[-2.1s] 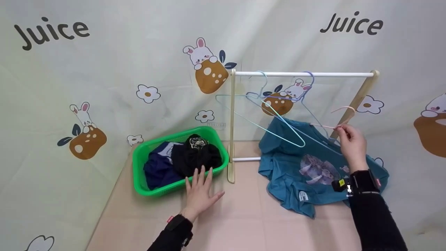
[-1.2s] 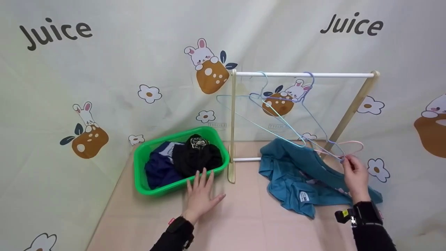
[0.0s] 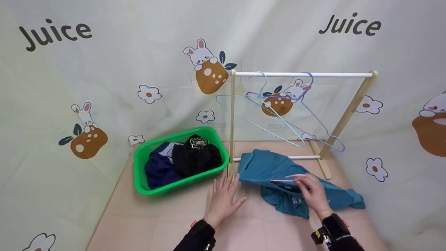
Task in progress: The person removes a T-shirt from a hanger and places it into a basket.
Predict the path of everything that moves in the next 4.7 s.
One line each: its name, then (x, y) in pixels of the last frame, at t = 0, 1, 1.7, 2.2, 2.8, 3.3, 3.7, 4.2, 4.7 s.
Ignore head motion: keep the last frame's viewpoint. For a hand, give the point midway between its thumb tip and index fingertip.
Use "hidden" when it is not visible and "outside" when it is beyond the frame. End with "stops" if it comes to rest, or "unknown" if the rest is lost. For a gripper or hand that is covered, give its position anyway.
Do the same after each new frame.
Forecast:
teal T-shirt: (284, 180) (272, 184) (271, 187) stops
pink wire hanger: (284, 182) (271, 188) (274, 175) (274, 176) (281, 156) (290, 143) (319, 131) (318, 126) (304, 119)
left hand: (239, 188) (237, 194) (218, 175) (223, 190) (229, 197) (225, 189) (227, 191) (229, 194) (229, 195)
right hand: (292, 183) (277, 186) (300, 175) (295, 173) (297, 159) (313, 150) (343, 139) (340, 127) (319, 108)

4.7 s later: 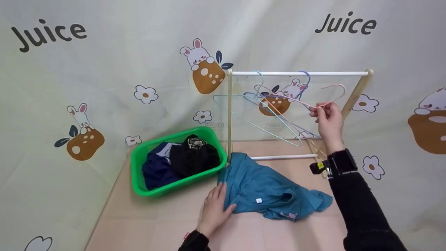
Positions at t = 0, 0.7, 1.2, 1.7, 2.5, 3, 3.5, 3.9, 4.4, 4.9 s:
teal T-shirt: (268, 190) (268, 190) (268, 190) (268, 190) (268, 190) (267, 190) (268, 191) (239, 171) (195, 131) (175, 136)
pink wire hanger: (301, 119) (288, 108) (287, 111) (291, 115) stops
left hand: (227, 195) (237, 197) (241, 196) (243, 194) (237, 200) (233, 199) (226, 172) (209, 136) (168, 96) (163, 112)
right hand: (315, 107) (298, 92) (289, 100) (290, 108) (301, 133) (303, 154) (308, 168) (308, 172) (307, 174) (303, 177)

